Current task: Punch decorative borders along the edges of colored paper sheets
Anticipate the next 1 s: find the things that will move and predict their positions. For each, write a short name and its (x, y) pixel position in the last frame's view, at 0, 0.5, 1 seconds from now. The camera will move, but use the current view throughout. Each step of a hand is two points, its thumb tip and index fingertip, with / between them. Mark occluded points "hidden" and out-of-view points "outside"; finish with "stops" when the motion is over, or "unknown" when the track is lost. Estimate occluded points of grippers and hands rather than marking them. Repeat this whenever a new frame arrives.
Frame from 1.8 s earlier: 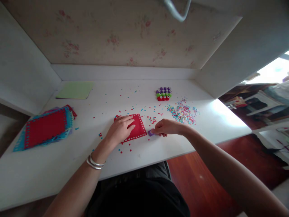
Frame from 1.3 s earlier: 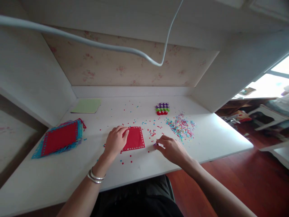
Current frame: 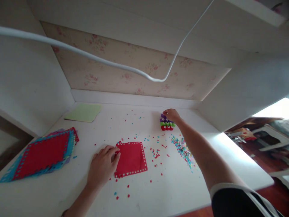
right hand: (165, 114)/(163, 114) (166, 116)/(165, 116) (166, 128)/(165, 127)

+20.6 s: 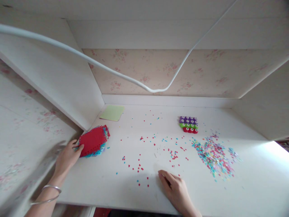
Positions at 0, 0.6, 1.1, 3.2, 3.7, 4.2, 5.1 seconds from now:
red paper sheet with punched border: (92, 140) (95, 141) (102, 137) (104, 140) stops
left hand: (83, 143)/(77, 140) (89, 141)/(83, 137) (106, 133)/(105, 128) (118, 116)/(117, 115) (118, 120)/(119, 115) (116, 126)/(121, 123) (128, 140)/(129, 135)
right hand: (161, 176)/(158, 176) (161, 174)/(157, 175) (160, 176)/(157, 177) (163, 172)/(159, 174) (163, 171)/(159, 172) (115, 162)/(118, 153) (116, 196)/(112, 185)

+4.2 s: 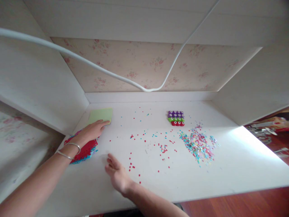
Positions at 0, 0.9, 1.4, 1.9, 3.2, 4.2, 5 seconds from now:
left hand: (103, 127)/(109, 123) (117, 140)/(117, 135) (111, 150)/(110, 144) (96, 167)/(97, 164) (116, 157)/(115, 150) (128, 131)/(127, 127) (154, 115)/(152, 110)
right hand: (103, 165)/(107, 155) (105, 203)/(101, 191) (188, 144)/(184, 141) (105, 144)/(106, 139) (159, 143)/(156, 141) (177, 141)/(174, 140) (198, 162)/(192, 160)

